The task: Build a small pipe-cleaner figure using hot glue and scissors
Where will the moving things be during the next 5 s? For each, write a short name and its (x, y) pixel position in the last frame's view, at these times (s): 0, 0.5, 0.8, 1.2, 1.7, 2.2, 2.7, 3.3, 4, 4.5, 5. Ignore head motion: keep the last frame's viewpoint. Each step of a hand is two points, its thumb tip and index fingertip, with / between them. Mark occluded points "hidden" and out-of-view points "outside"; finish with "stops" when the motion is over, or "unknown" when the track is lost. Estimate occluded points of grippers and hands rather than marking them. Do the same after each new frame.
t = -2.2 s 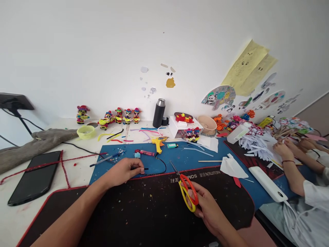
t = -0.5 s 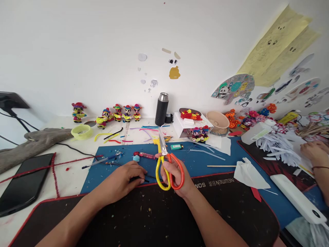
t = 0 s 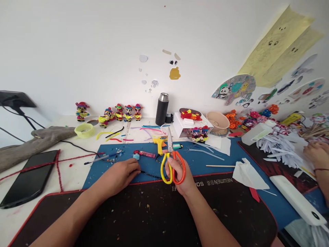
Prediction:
scissors with red and yellow handles: (172, 156) (166, 158) (163, 161) (158, 166) (159, 166) (151, 187) (133, 204) (134, 200) stops
black pipe cleaner piece: (142, 171) (140, 172) (139, 164) (138, 159) (139, 162) (123, 152) (123, 152) (131, 155) (127, 154) stops
left hand: (140, 169)/(140, 176) (139, 171)/(140, 175) (140, 164)/(140, 168) (140, 160)/(139, 164) (141, 162)/(141, 167) (125, 150)/(127, 154) (125, 151)/(126, 154) (135, 155)/(136, 160) (136, 154)/(135, 151) (138, 153)/(136, 154) (140, 154)/(137, 155)
right hand: (168, 156)/(162, 152) (164, 158)/(157, 155) (163, 160)/(153, 159) (165, 164)/(148, 161) (162, 167)/(150, 163) (140, 193)/(141, 184) (129, 222)/(132, 205) (138, 152)/(139, 155) (138, 153)/(141, 157) stops

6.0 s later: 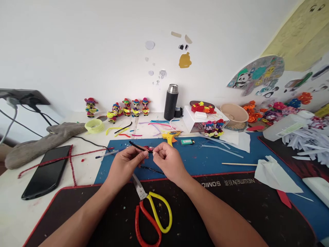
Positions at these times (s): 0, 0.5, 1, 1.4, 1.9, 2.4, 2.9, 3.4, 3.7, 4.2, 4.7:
left hand: (149, 151)/(147, 155) (147, 149)/(145, 155) (149, 149)/(146, 155) (150, 150)/(146, 156) (150, 150)/(146, 157) (148, 149)/(145, 156) (149, 149)/(145, 156) (149, 149)/(145, 156) (150, 150)/(145, 157) (149, 156)/(145, 163) (148, 149)/(144, 155)

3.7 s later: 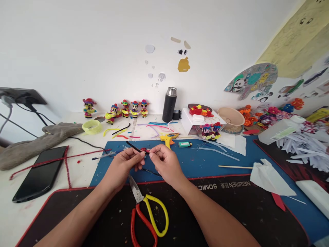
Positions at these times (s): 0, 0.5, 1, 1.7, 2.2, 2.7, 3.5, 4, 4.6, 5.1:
black pipe cleaner piece: (136, 148) (142, 154) (134, 147) (137, 149) (143, 151) (137, 148) (136, 152) (139, 150) stops
right hand: (149, 153)/(151, 155) (151, 160)/(150, 159) (149, 155)/(149, 156) (150, 155)/(151, 156) (149, 162)/(149, 162) (148, 157)/(149, 158) (150, 156)/(151, 157) (148, 161)/(149, 162) (148, 156)/(148, 157) (151, 158)/(152, 159)

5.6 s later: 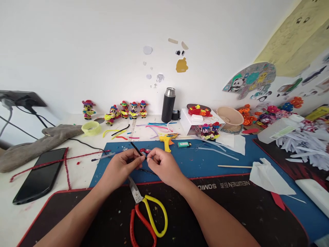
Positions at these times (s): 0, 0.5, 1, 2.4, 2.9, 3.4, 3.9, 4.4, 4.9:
left hand: (147, 156)/(141, 165) (148, 157)/(144, 160) (147, 157)/(143, 158) (143, 150)/(140, 156) (147, 155)/(142, 157) (144, 152)/(140, 157) (146, 153)/(141, 157) (145, 153)/(141, 158) (142, 149)/(138, 158)
right hand: (148, 160)/(148, 160) (147, 156)/(148, 156) (147, 156)/(148, 158) (148, 152)/(151, 156) (148, 153)/(149, 157) (149, 151)/(150, 156) (147, 153)/(148, 157) stops

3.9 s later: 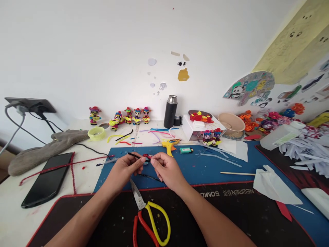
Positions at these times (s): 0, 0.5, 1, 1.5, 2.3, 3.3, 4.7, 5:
left hand: (149, 158)/(145, 162) (149, 158)/(145, 163) (146, 155)/(142, 163) (148, 157)/(143, 166) (147, 156)/(143, 162) (152, 163)/(148, 163) (149, 161)/(143, 169) (151, 159)/(143, 166)
right hand: (150, 158)/(152, 162) (150, 158)/(151, 160) (150, 159)/(150, 160) (149, 162)/(148, 161) (150, 160)/(151, 161) (151, 161)/(153, 162) (150, 165)/(151, 166) (149, 163)/(151, 163)

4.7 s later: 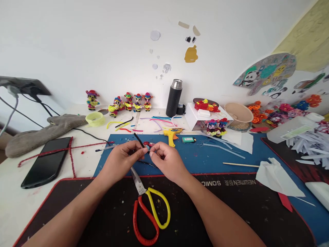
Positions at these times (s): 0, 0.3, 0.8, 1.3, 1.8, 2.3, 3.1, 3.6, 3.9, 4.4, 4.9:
black pipe cleaner piece: (140, 141) (138, 141) (138, 143) (137, 143) (140, 146) (137, 142) (130, 137) (100, 124) (105, 125) (113, 128) (118, 130)
left hand: (150, 148)/(143, 157) (151, 147)/(143, 154) (147, 145)/(142, 149) (146, 144)/(142, 147) (150, 148)/(147, 149) (147, 144)/(143, 148) (137, 136)/(133, 146) (108, 122)/(104, 129) (113, 123)/(109, 131) (120, 127)/(118, 136) (125, 129)/(123, 140)
right hand: (151, 153)/(151, 154) (149, 151)/(151, 151) (150, 150)/(153, 151) (153, 144)/(154, 148) (152, 145)/(154, 150) (152, 144)/(154, 150) (151, 145)/(153, 150) (138, 170)/(137, 172) (137, 170)/(136, 172) (151, 150)/(149, 148) (162, 148)/(163, 146)

